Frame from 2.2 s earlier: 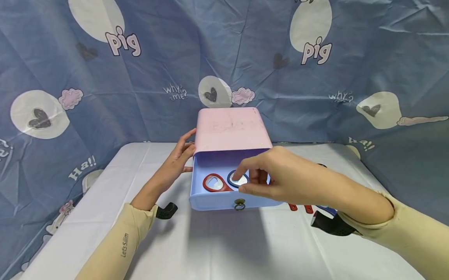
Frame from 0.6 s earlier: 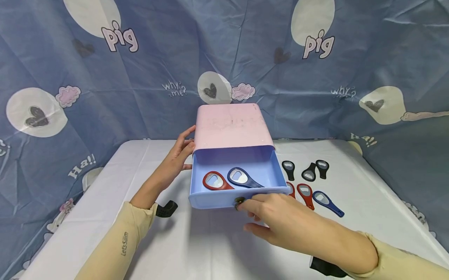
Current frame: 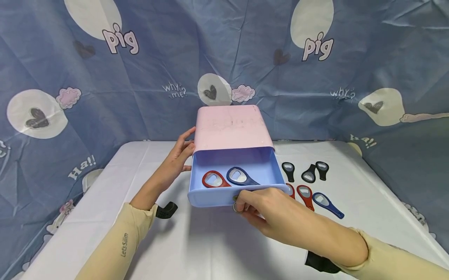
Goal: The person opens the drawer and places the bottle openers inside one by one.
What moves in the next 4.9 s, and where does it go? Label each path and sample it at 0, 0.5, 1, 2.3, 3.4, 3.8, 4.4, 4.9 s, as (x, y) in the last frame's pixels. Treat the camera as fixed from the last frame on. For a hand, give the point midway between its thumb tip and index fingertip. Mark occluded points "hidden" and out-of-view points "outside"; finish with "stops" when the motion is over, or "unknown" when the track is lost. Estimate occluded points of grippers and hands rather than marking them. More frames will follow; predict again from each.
light blue drawer: (237, 184) (236, 175) (234, 167) (234, 157) stops
right hand: (238, 213) (235, 198) (232, 187) (230, 173) (229, 190) (228, 193) (231, 189) (229, 189)

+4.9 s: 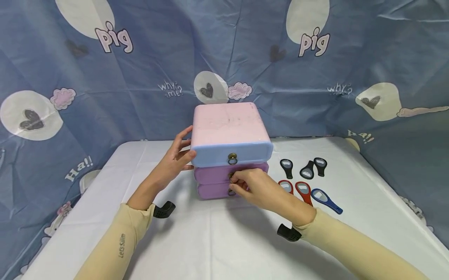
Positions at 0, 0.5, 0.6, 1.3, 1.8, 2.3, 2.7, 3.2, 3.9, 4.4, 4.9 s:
purple drawer: (231, 173) (232, 174) (231, 174) (233, 181) (233, 185) (233, 192) (233, 197) stops
right hand: (226, 187) (228, 187) (228, 187) (227, 197) (228, 207) (228, 221) (229, 230) (226, 235) (232, 239) (266, 214) (297, 183)

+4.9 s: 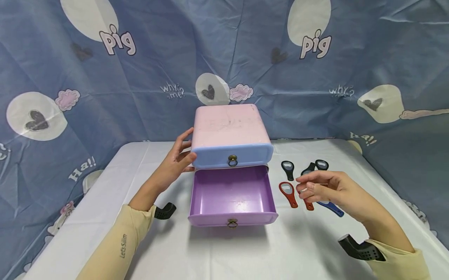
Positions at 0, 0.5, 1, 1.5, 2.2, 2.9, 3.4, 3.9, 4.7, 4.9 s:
right hand: (298, 185) (316, 176) (321, 181) (321, 187) (322, 196) (322, 199) (321, 199) (321, 201) (321, 195) (321, 192)

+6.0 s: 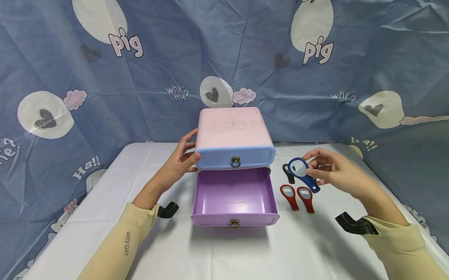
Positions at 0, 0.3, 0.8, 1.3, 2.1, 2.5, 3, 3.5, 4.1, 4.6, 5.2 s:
blue bottle opener: (303, 173) (288, 170) (261, 177) (242, 187) (227, 196) (224, 200) (219, 206) stops
right hand: (299, 166) (284, 162) (256, 170) (235, 180) (218, 189) (215, 195) (217, 192) (234, 181) (271, 166) (291, 168) (301, 181)

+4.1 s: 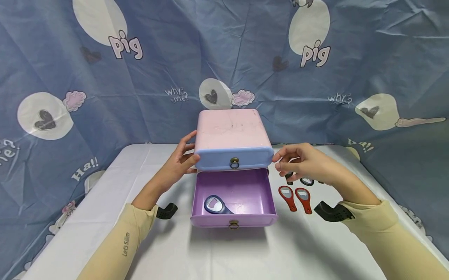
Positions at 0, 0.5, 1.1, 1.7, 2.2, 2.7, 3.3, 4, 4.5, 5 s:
red bottle opener: (304, 198) (304, 198) (304, 198) (304, 198) (305, 198) (304, 198) (303, 197) (305, 186) (298, 177) (286, 176)
right hand: (270, 167) (289, 169) (299, 182) (302, 191) (300, 195) (299, 196) (299, 193) (299, 181) (291, 171) (279, 170)

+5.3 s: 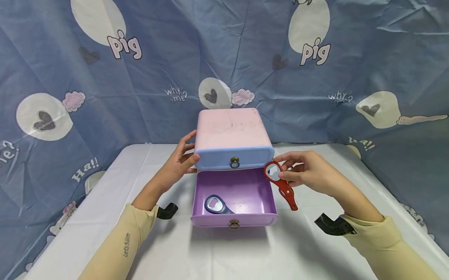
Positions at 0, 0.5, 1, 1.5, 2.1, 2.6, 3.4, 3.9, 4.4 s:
red bottle opener: (277, 177) (261, 183) (249, 190) (243, 196) (239, 199) (231, 203) stops
right hand: (271, 170) (254, 175) (242, 184) (234, 190) (230, 193) (227, 192) (239, 185) (260, 175) (276, 169)

